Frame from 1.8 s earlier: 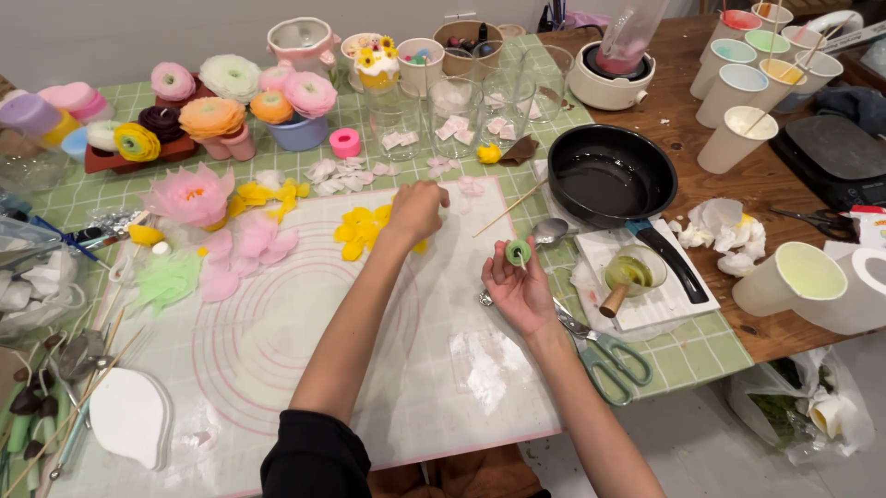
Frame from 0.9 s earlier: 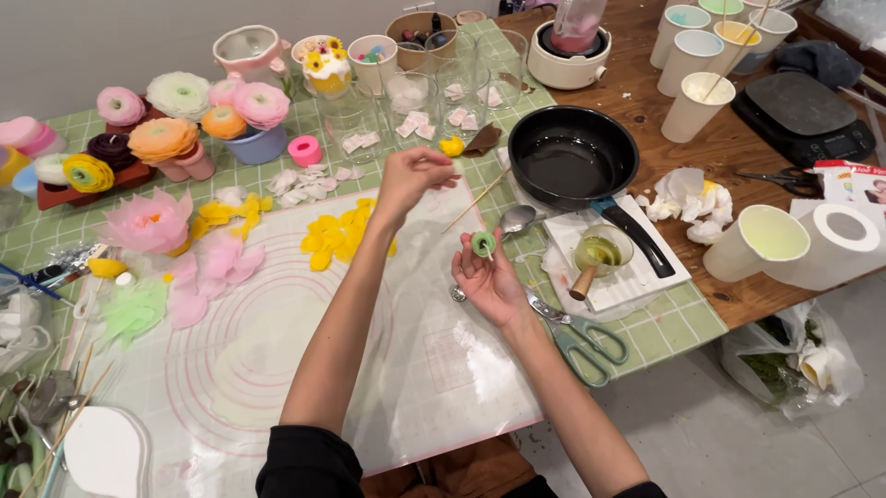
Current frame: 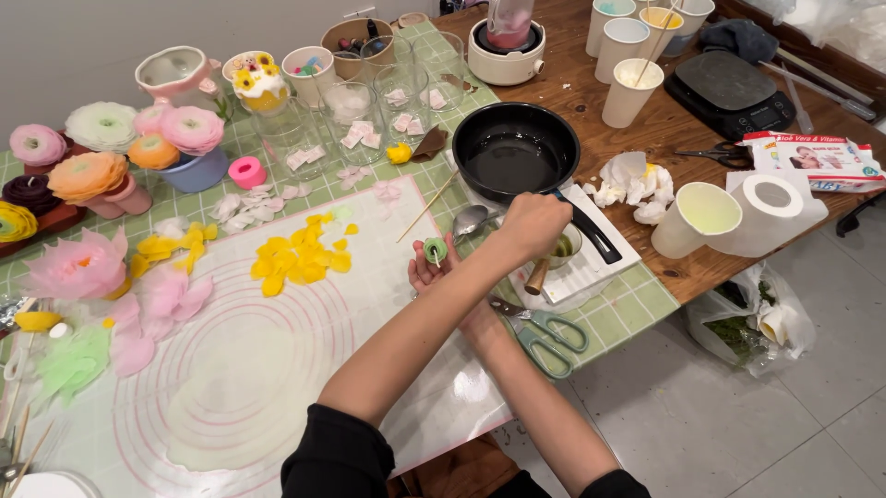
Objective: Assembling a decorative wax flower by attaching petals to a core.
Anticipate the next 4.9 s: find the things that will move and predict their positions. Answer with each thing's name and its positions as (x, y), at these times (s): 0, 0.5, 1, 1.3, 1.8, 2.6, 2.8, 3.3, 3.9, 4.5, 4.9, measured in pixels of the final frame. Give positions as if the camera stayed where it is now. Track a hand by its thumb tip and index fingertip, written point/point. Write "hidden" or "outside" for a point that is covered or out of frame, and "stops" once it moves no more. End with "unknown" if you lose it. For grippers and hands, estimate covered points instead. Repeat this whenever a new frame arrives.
green wax flower core with wick: (435, 249) (441, 255) (435, 251) (434, 253) (422, 261) (426, 249) (426, 249) (427, 252) (430, 255) (426, 248) (446, 245)
pale green wax petal: (468, 193) (512, 199) (427, 242) (424, 248) (421, 260) hidden hidden hidden hidden hidden hidden
left hand: (546, 229)/(551, 226) (502, 196)/(502, 188) (419, 239)/(418, 237) (416, 244)/(420, 243) (402, 274)/(404, 263) (429, 263)/(422, 242) (431, 262)/(423, 243) (429, 263)/(421, 244) (431, 266)/(424, 248) (429, 260)/(419, 241) (442, 274)/(426, 226)

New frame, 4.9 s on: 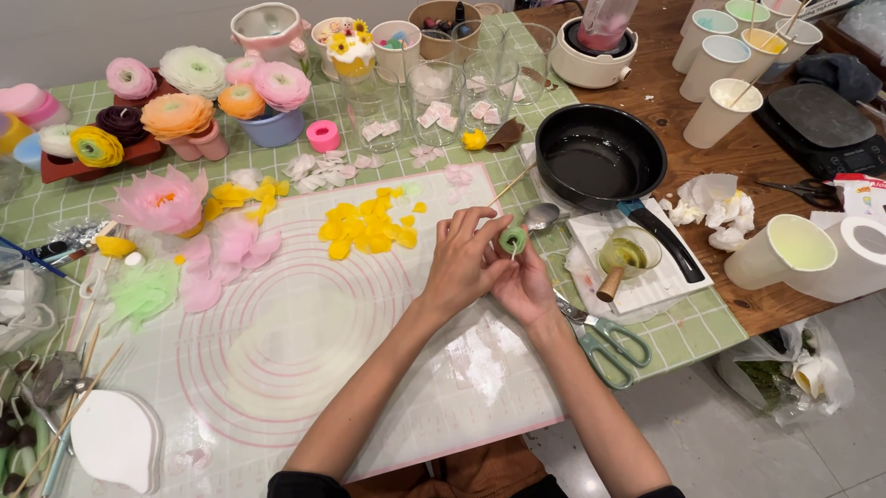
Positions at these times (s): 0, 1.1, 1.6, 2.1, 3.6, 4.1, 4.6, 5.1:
green wax flower core with wick: (514, 241) (510, 235) (513, 235) (509, 244) (506, 241) (501, 243) stops
pale green wax petal: (413, 191) (413, 191) (413, 191) (413, 191) (415, 176) (604, 206) (625, 221) (645, 235)
left hand: (513, 268)/(508, 218) (518, 255)/(503, 224) (519, 255)/(511, 217) (506, 261)/(509, 223) (414, 177)/(416, 174) (583, 201)/(600, 196) (623, 240)/(644, 236) (621, 228)/(634, 226)

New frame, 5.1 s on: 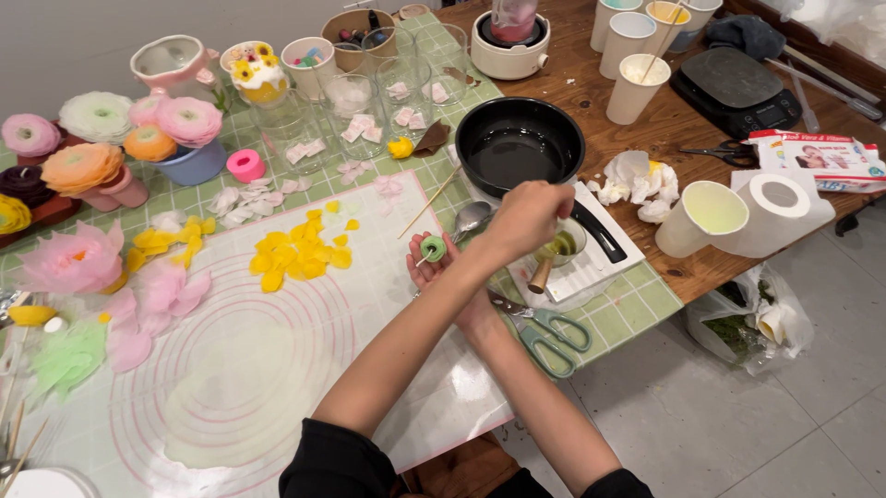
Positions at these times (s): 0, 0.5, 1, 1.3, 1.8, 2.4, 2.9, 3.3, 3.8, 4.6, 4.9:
pale green wax petal: (563, 224) (433, 231) (424, 247) (422, 253) hidden hidden hidden hidden hidden hidden hidden
left hand: (547, 219)/(558, 215) (430, 220)/(438, 213) (417, 242)/(430, 236) (413, 244)/(426, 243) (429, 246)/(433, 232) (431, 250)/(432, 235) (430, 250)/(430, 236) (437, 256)/(436, 240) (433, 249)/(426, 235) (441, 260)/(435, 239) (444, 264)/(433, 239)
right hand: (449, 236)/(428, 236) (453, 235)/(437, 238) (448, 236)/(429, 235) (452, 230)/(422, 238) (447, 235)/(433, 231) (450, 231)/(435, 228) (449, 236)/(437, 230) (451, 239)/(447, 233) (452, 235)/(439, 227) (463, 225)/(441, 232) (454, 230)/(442, 229)

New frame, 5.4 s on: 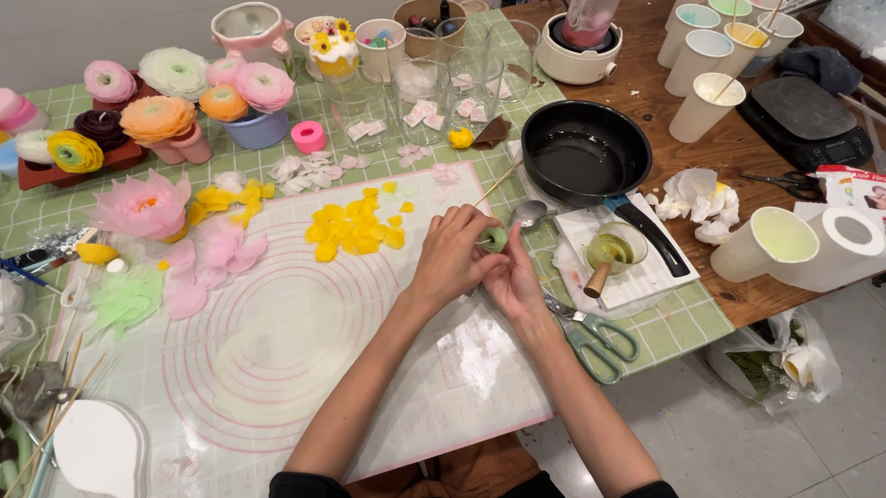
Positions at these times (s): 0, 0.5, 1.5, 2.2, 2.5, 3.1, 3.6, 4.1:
pale green wax petal: (389, 203) (389, 203) (389, 203) (389, 203) (395, 192) (406, 174) (414, 159) (430, 178)
left hand: (501, 262)/(496, 228) (506, 257)/(498, 224) (515, 254)/(499, 230) (512, 251)/(504, 220) (432, 183)/(432, 173) (389, 188)/(393, 184) (407, 168)/(412, 162) (426, 179)/(426, 181)

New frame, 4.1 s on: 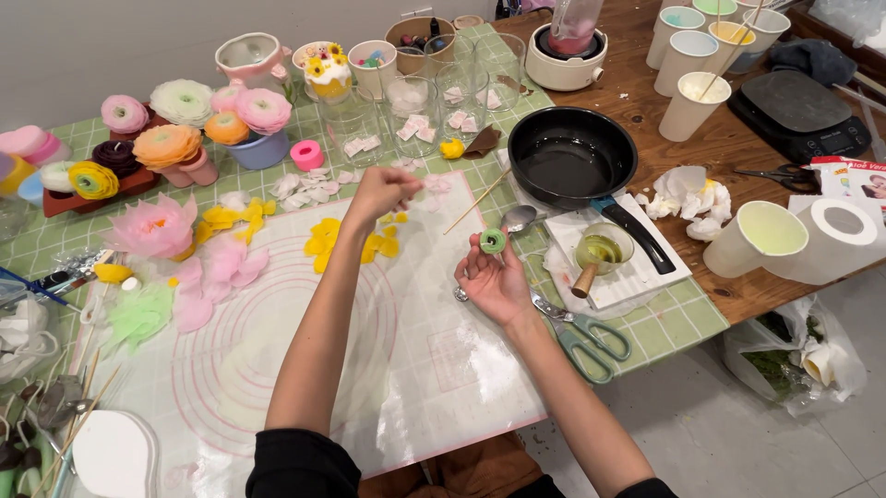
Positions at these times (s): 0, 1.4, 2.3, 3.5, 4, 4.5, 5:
green wax flower core with wick: (493, 241) (497, 244) hidden (478, 253) (478, 241) stops
pale green wax petal: (418, 187) hidden (585, 215) (482, 246) hidden hidden hidden
left hand: (417, 187)/(418, 189) (598, 228)/(601, 226) (581, 207)/(583, 203) (466, 239)/(476, 238) (479, 245)/(479, 230) (477, 250)/(482, 228) (474, 247)/(484, 225)

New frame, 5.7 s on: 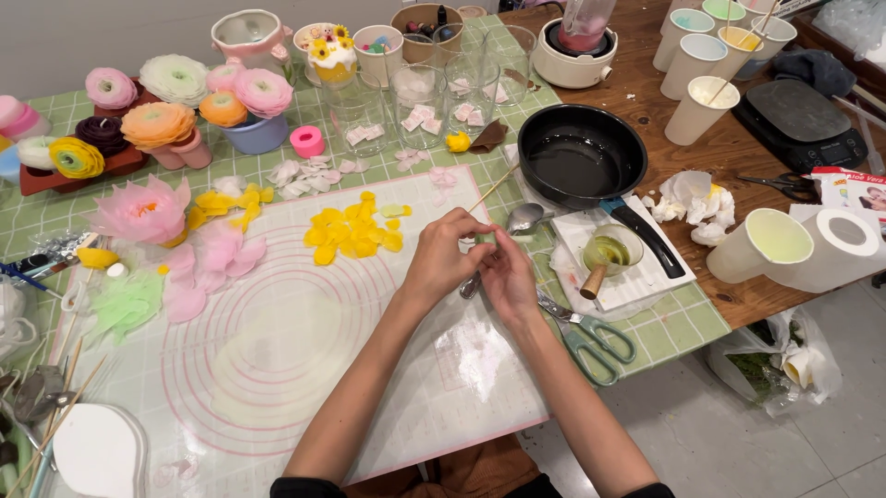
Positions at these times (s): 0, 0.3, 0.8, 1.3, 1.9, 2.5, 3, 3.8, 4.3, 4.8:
green wax flower core with wick: (485, 239) (486, 240) (488, 243) (486, 241) (495, 236) (499, 236) (503, 238) (498, 243) (493, 244) (487, 244)
pale green wax petal: hidden hidden hidden hidden hidden hidden hidden (383, 186) (576, 205) hidden
left hand: (487, 247)/(487, 228) (490, 243)/(488, 227) (491, 248)/(493, 232) (486, 240)/(484, 228) (500, 255)/(491, 213) (502, 256)/(500, 221) (458, 244)/(463, 196) (375, 194)/(384, 180) (562, 205)/(575, 197) (607, 238)/(613, 237)

